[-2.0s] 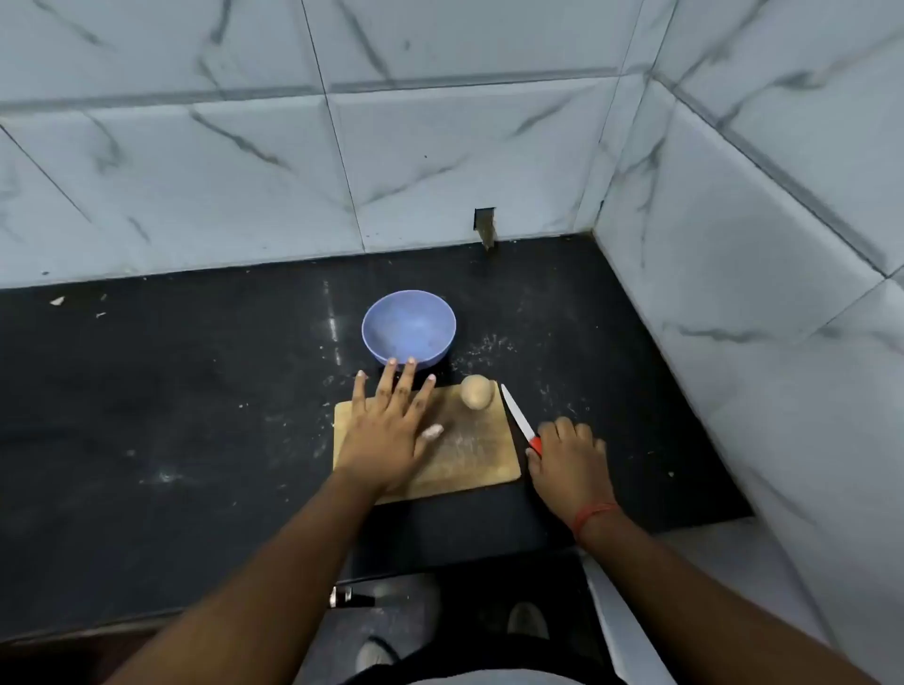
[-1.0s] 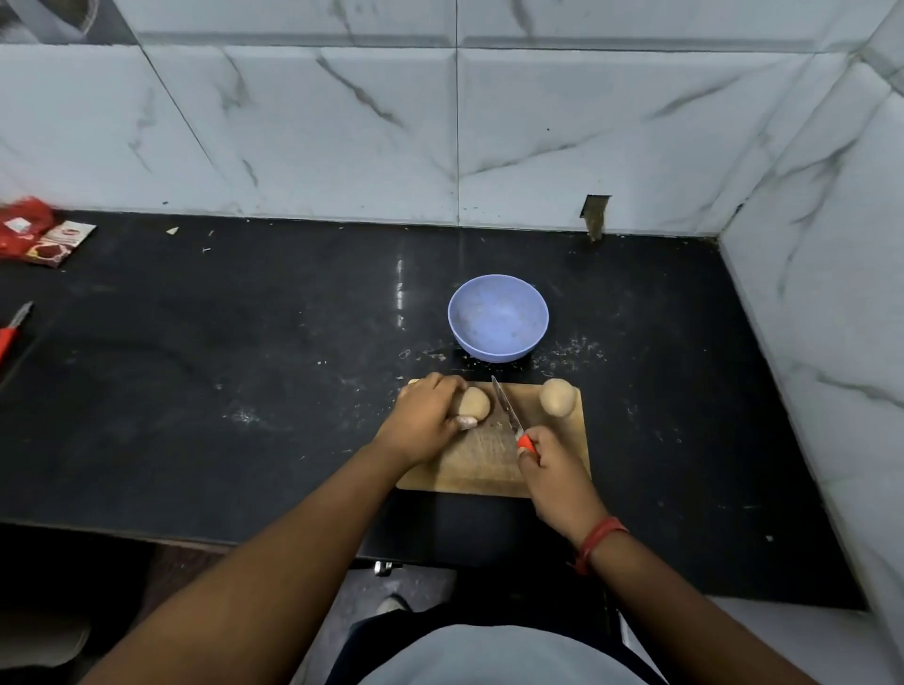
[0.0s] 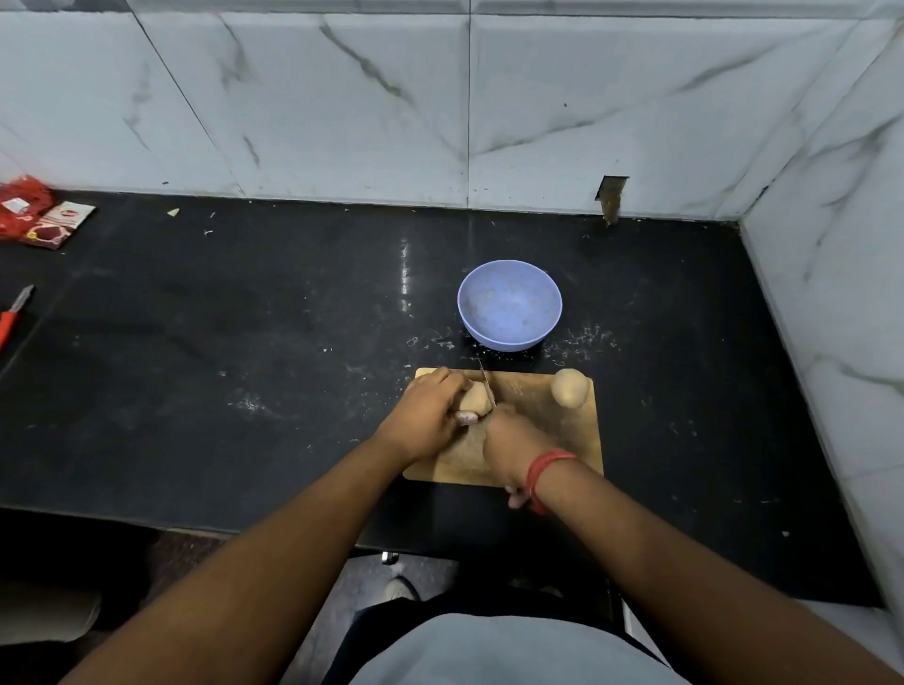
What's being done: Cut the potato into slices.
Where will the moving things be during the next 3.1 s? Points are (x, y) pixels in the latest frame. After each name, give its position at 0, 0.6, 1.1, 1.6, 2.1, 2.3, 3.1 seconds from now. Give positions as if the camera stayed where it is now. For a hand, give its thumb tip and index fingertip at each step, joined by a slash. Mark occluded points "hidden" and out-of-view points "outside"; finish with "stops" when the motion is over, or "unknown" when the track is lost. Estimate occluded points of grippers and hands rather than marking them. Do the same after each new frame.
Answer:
red-handled knife: (490, 395) (509, 414) (496, 415) (493, 412) (495, 410) (489, 394) (490, 394)
right hand: (499, 443)/(503, 430) (513, 431)/(514, 431) (508, 455)/(502, 441) (490, 438)/(494, 443) (509, 481)/(507, 443) (498, 450)/(504, 424) (484, 417)/(489, 425)

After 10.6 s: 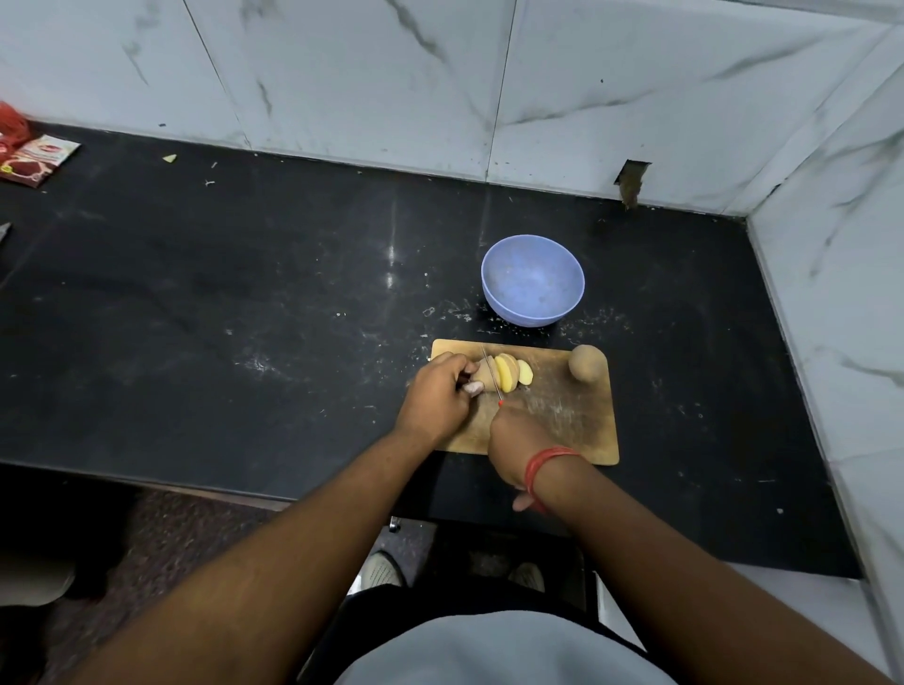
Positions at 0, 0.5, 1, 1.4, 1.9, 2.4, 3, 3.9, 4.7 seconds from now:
red-handled knife: (499, 395) (503, 402) (507, 409) (511, 414) (524, 432) (537, 438) (543, 445) (527, 430) (524, 440)
potato: (482, 374) (481, 374) (481, 374) (484, 376) (493, 406) (508, 416) stops
left hand: (474, 385)/(473, 373) (474, 385)/(472, 374) (473, 384)/(473, 371) (478, 392)/(487, 364) (496, 412)/(476, 404) (512, 418)/(503, 393) (513, 422)/(497, 409) (508, 419)/(493, 409) (506, 419)/(493, 408)

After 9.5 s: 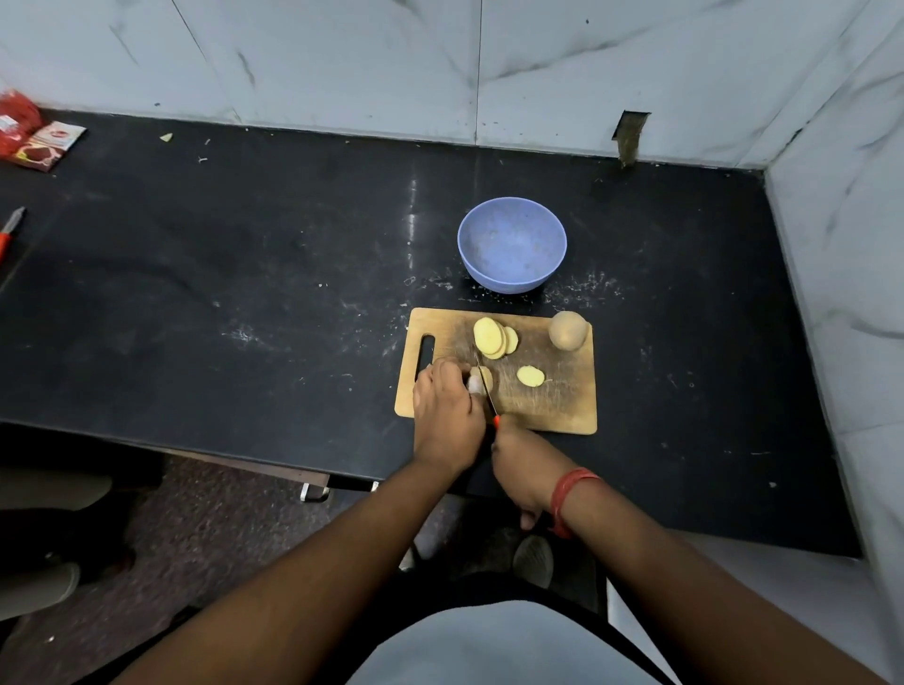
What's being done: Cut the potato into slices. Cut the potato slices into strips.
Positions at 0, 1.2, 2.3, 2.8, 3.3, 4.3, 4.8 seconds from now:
red-handled knife: (493, 408) (507, 425) (459, 362) (460, 332) (476, 375) (471, 372) (464, 366)
potato: (480, 379) (472, 383) (463, 384) (454, 356) stops
left hand: (473, 376)/(467, 378) (464, 375)/(470, 367) (423, 366)/(414, 382) (450, 385)/(440, 370) (447, 406)/(450, 371) stops
right hand: (526, 530)/(530, 486) (527, 478)/(525, 441) (454, 400)/(473, 360) (453, 370)/(471, 349) (476, 399)/(479, 397) (483, 432)/(484, 395) (461, 401)/(468, 387)

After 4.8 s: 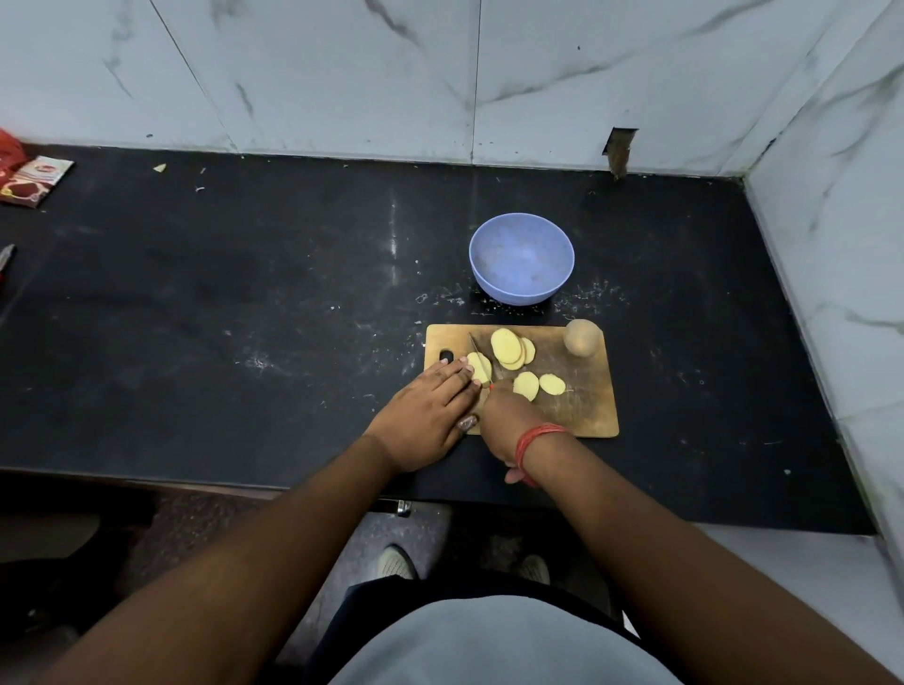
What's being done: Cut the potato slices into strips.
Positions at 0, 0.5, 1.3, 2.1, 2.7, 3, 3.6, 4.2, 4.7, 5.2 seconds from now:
red-handled knife: (486, 379) (502, 405) (496, 403) (485, 387) (520, 434) (533, 427) (522, 420) (499, 406) (509, 427) (491, 405)
right hand: (487, 413)/(490, 399) (511, 458)/(511, 446) (507, 462)/(507, 420) (492, 439)/(502, 415) (539, 471)/(537, 458) (545, 454)/(543, 452) (527, 448)/(530, 445) (514, 444)/(512, 429) (523, 469)/(523, 448) (506, 471)/(512, 430)

